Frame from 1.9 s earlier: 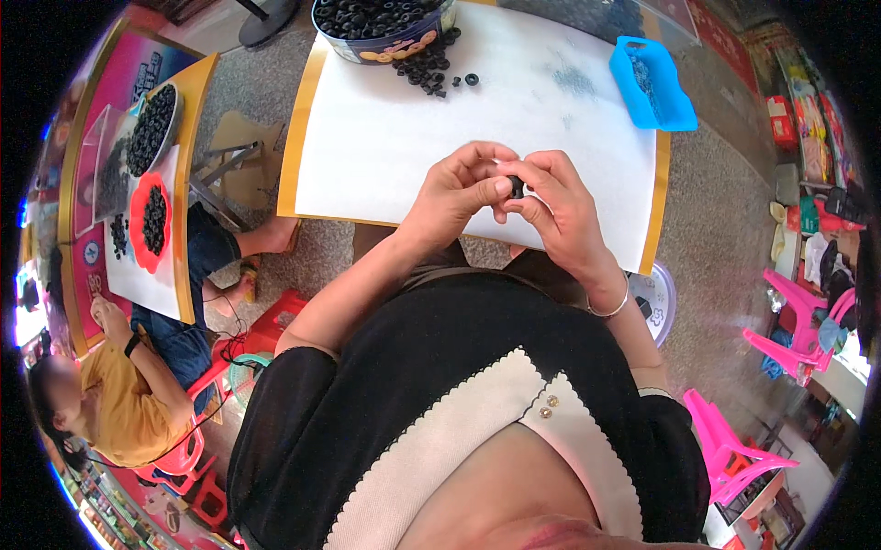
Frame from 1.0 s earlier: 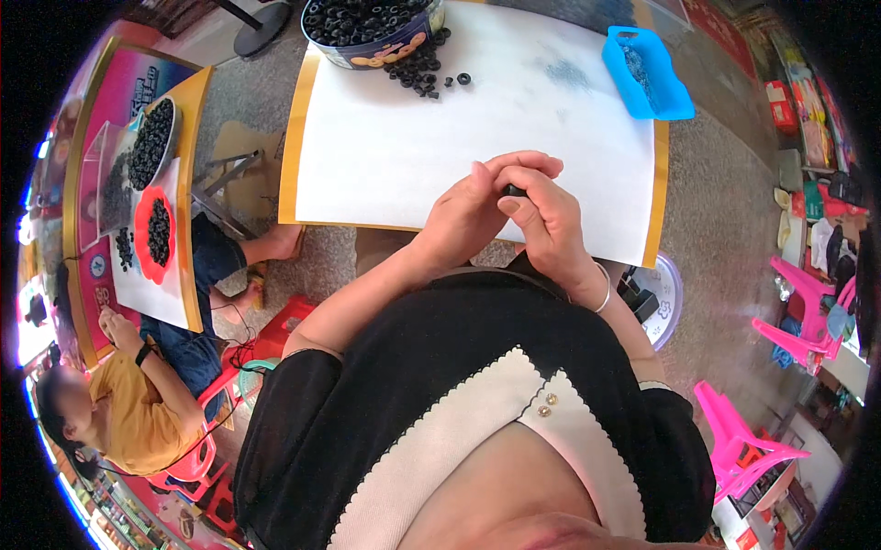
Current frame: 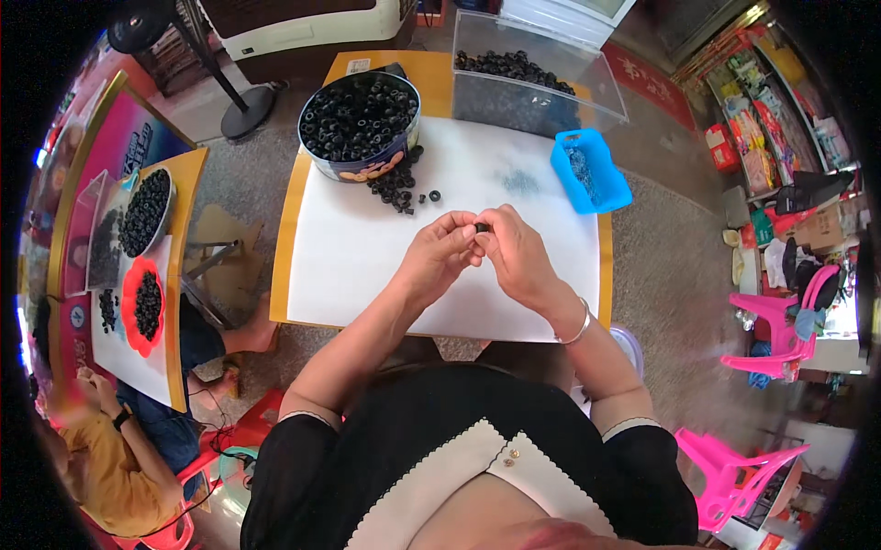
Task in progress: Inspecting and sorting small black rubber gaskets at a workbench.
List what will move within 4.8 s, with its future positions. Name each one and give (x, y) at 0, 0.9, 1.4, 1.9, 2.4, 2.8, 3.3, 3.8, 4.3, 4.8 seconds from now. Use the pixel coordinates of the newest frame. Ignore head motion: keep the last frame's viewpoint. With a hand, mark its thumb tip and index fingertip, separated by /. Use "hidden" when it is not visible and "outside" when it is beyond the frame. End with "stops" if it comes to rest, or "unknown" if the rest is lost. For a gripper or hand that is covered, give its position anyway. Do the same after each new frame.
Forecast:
black rubber ring: (435, 197) (432, 194) (448, 215) (444, 210) (452, 217) (459, 224) (442, 241) (440, 234) (450, 227) (482, 257)
small black insert: (421, 199) (421, 199) (421, 199) (421, 199) (421, 199) (421, 199) (421, 199) (452, 197) (462, 225) (497, 253)
left hand: (470, 225)/(477, 221) (465, 230)/(468, 236) (446, 211)/(454, 204) (441, 208)/(451, 202) (448, 216)/(456, 208) (458, 224)/(468, 218) (441, 235)/(459, 227) (440, 229)/(459, 222) (443, 223)/(459, 214) (472, 248)/(483, 240)
right hand: (483, 237)/(481, 221) (445, 197)/(438, 185) (460, 218)/(455, 203) (510, 222)/(509, 212) (488, 215)/(486, 210) (471, 225)/(473, 219) (437, 191)/(435, 184) (462, 200)/(460, 190) (470, 229)/(469, 218) (504, 259)/(502, 245)

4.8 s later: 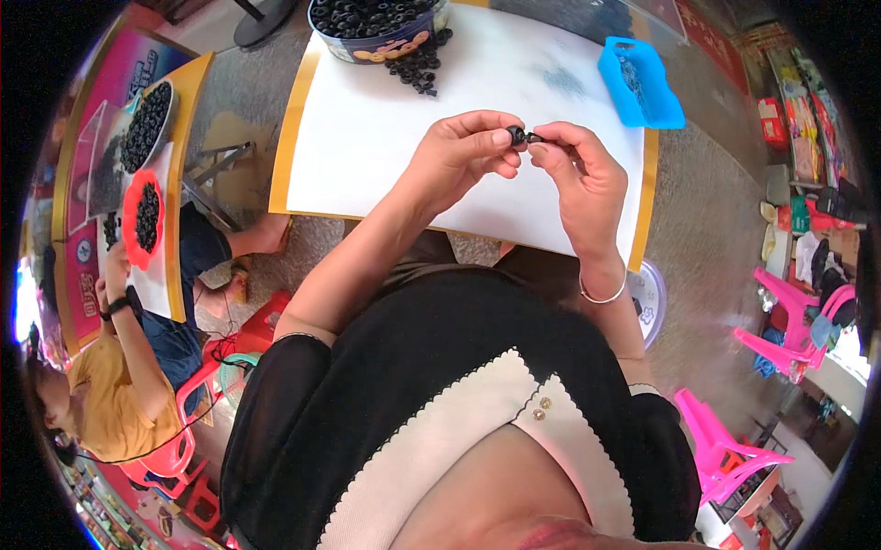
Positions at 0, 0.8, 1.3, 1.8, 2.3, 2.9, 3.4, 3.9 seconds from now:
black rubber ring: (515, 136) (525, 173) (530, 193) (519, 189) (499, 176) (542, 112) hidden hidden
small black insert: (533, 137) (538, 183) hidden hidden hidden hidden hidden hidden
left hand: (503, 132)/(516, 126) (522, 178)/(528, 161) (526, 193)/(523, 125) (511, 182)/(507, 147) (486, 142)/(533, 149) (481, 134)/(502, 130) (475, 152)/(474, 145) (462, 95)/(456, 65)
right hand: (540, 148)/(540, 132) (541, 192)/(540, 176) (532, 206)/(520, 176) (525, 202)/(515, 182) (482, 188)/(487, 166) (545, 127)/(534, 104) outside (504, 128)/(499, 122)

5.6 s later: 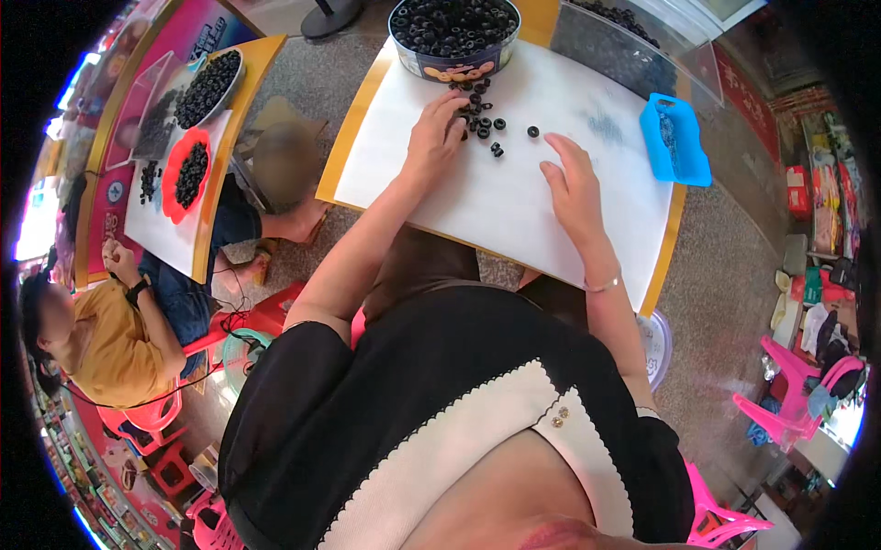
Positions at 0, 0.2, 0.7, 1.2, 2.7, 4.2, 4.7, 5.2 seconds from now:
black rubber ring: (533, 132) (533, 132) (533, 132) (533, 132) (538, 170) (535, 180) (536, 178) (529, 222)
left hand: (464, 123)/(465, 103) (457, 119)/(461, 105) (455, 117)/(457, 106) (456, 139)/(455, 125) (527, 165)/(538, 164) (527, 178)/(536, 171) (526, 175)/(535, 170) (517, 218)/(533, 212)
right hand: (544, 165)/(543, 142) (616, 375)/(594, 367) (603, 454)/(564, 426) (617, 441)/(562, 397) (551, 186)/(558, 165) (550, 189)/(552, 185) (546, 184)/(547, 179) (552, 164)/(556, 164)

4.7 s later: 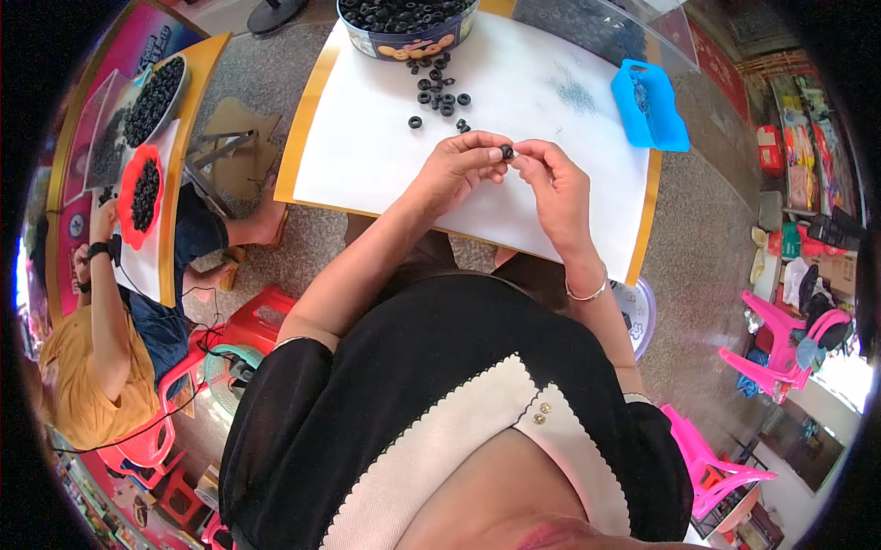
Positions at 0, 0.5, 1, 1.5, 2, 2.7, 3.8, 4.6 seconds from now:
black rubber ring: (507, 153) (503, 199) (478, 186) (504, 147) (516, 156) (513, 162) (524, 205) (531, 190)
small black insert: (465, 129) (465, 129) (484, 129) (537, 152) (542, 158) (529, 172) hidden hidden
left hand: (496, 151)/(506, 145) (490, 197)/(507, 189) (463, 184)/(478, 178) (494, 145)/(512, 138) (510, 154)/(522, 148) (511, 168)/(516, 148) (522, 203)/(517, 141) (519, 185)/(525, 184)
right hand: (519, 158)/(520, 154) (524, 136)/(527, 137) (487, 137)/(486, 128) (543, 159)/(534, 142) (548, 166)/(542, 150) (536, 179)/(530, 164) (528, 219)/(518, 186) (525, 204)/(527, 176)

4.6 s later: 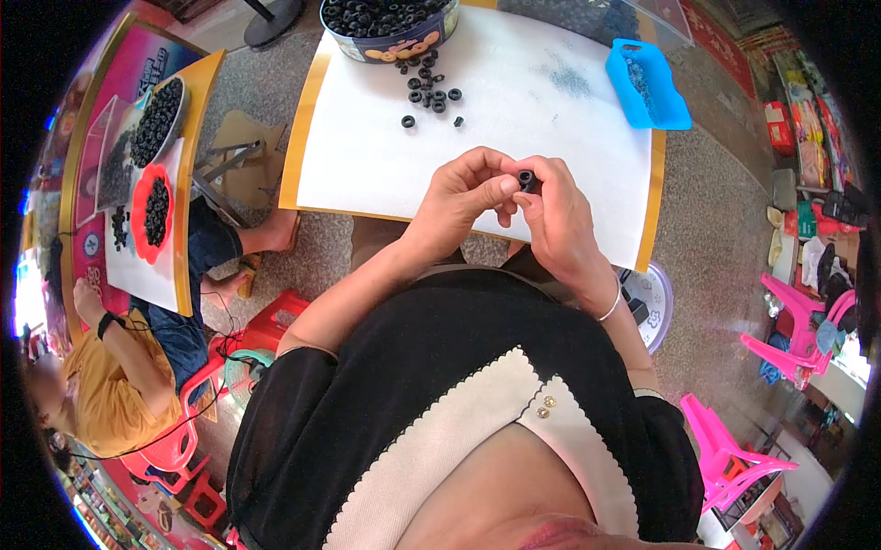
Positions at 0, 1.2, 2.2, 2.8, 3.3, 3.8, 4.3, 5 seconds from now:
black rubber ring: (527, 180) (522, 198) (525, 186) hidden hidden hidden hidden hidden
black rubber ring: (454, 95) (454, 95) (454, 95) (454, 95) (451, 93) (472, 123) (468, 126) (469, 147)
left hand: (512, 176)/(519, 174) (513, 186)/(530, 199) (514, 175)/(526, 184) (497, 146)/(507, 153) (506, 158)/(508, 172) (467, 126)/(482, 123) (473, 135)/(485, 127) (465, 148)/(477, 139)
right hand: (519, 194)/(519, 166) (515, 214)/(516, 176) (517, 198)/(517, 166) outside (464, 98)/(459, 86) (487, 130)/(478, 116) (487, 136)/(479, 119) (495, 130)/(486, 114)

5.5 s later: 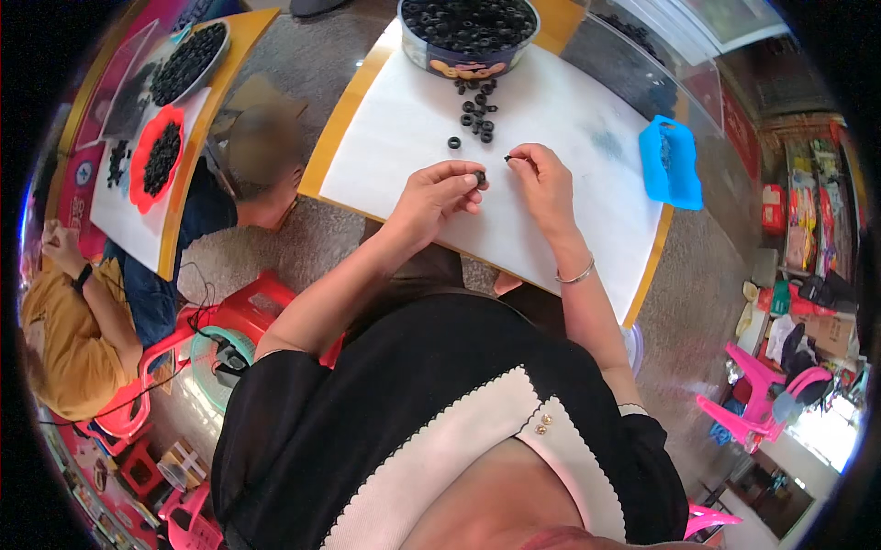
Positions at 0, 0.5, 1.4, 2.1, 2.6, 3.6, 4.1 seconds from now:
black rubber ring: (480, 177) (533, 167) (527, 172) (525, 162) (528, 167) (536, 182) (544, 211)
small black insert: (508, 158) (541, 174) hidden (538, 174) (546, 168) hidden hidden
left hand: (468, 177)/(478, 171) (522, 163)/(528, 163) (518, 171)/(527, 167) (511, 161)/(522, 157) (514, 163)/(525, 162) (526, 178)/(534, 173) (537, 207)/(539, 158)
right hand: (510, 165)/(513, 159) (562, 182)/(568, 173) (537, 179)/(536, 170) (544, 181)/(546, 169) (551, 176)/(553, 166) (546, 192)/(544, 182) (548, 220)/(537, 197)

